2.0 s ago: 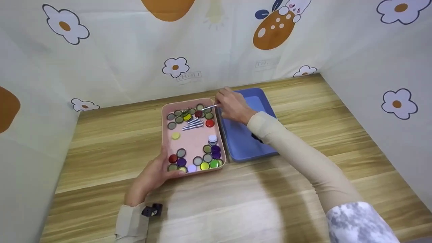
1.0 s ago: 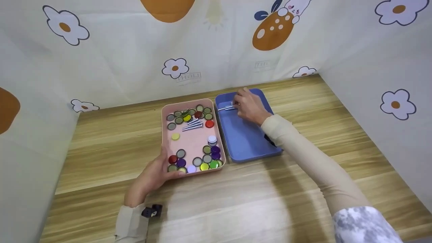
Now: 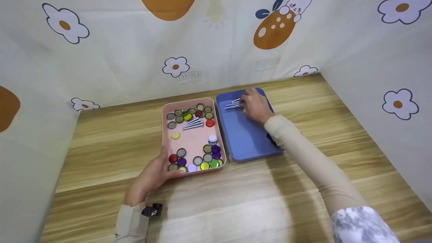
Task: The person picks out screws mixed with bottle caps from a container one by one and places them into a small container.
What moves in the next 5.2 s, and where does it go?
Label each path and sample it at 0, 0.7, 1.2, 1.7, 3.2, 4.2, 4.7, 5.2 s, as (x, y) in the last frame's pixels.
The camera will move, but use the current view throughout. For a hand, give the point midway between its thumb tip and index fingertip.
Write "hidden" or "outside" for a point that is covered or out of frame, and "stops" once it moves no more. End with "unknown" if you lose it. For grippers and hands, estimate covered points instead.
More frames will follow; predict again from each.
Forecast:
right hand: (238, 105) (240, 109) (239, 110) (242, 110) (231, 109) (209, 117) (203, 123) (201, 123)

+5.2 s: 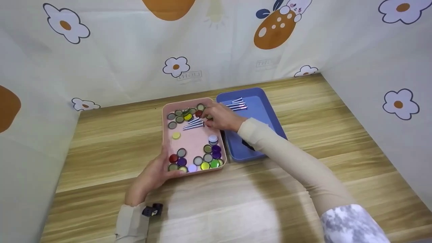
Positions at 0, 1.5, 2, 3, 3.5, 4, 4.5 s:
long silver screw: (194, 128) (194, 128) (193, 129) (195, 124) (202, 115) (213, 108) (221, 107)
right hand: (201, 123) (198, 130) (198, 131) (202, 122) (205, 111) (221, 108) (229, 108)

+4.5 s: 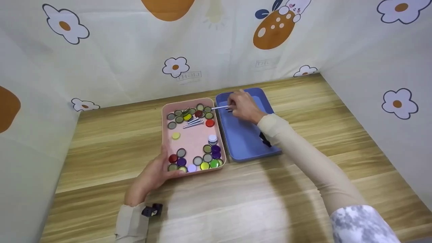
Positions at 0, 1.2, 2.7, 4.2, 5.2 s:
long silver screw: (221, 107) (235, 112) (237, 112) hidden (240, 111)
right hand: (228, 108) (241, 111) (243, 111) (221, 110) (205, 116)

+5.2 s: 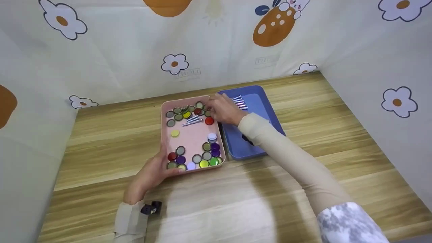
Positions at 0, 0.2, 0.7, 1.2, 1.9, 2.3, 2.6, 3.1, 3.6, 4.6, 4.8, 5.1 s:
long silver screw: (192, 123) (192, 123) (192, 123) (192, 123) (192, 124) (192, 125) (194, 124) (197, 116) (206, 108) (227, 101) (232, 104) (234, 106)
right hand: (205, 113) (201, 116) (197, 121) (195, 124) (195, 126) (196, 125) (199, 121) (201, 114) (212, 107) (234, 102) (238, 102) (240, 105)

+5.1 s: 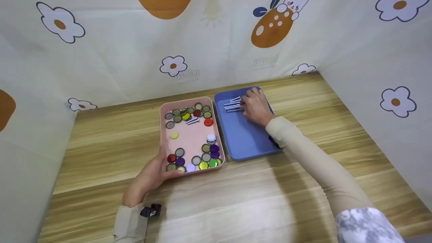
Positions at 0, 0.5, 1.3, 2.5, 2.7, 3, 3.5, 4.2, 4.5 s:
right hand: (239, 106) (239, 109) (241, 113) (227, 112) (222, 113) (214, 112) (205, 114) (194, 118) (194, 120)

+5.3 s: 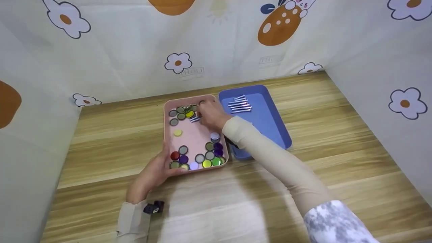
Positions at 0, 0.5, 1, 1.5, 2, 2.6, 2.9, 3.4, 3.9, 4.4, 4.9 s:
short silver screw: (195, 118) (195, 118) (196, 119) (196, 118) (202, 110) (215, 103) (223, 102) (234, 104) (239, 108) (241, 111) (242, 113)
right hand: (198, 120) (198, 123) (199, 122) (200, 120) (203, 110) (217, 104) (225, 102) (236, 105) (242, 109) (243, 112) (245, 114)

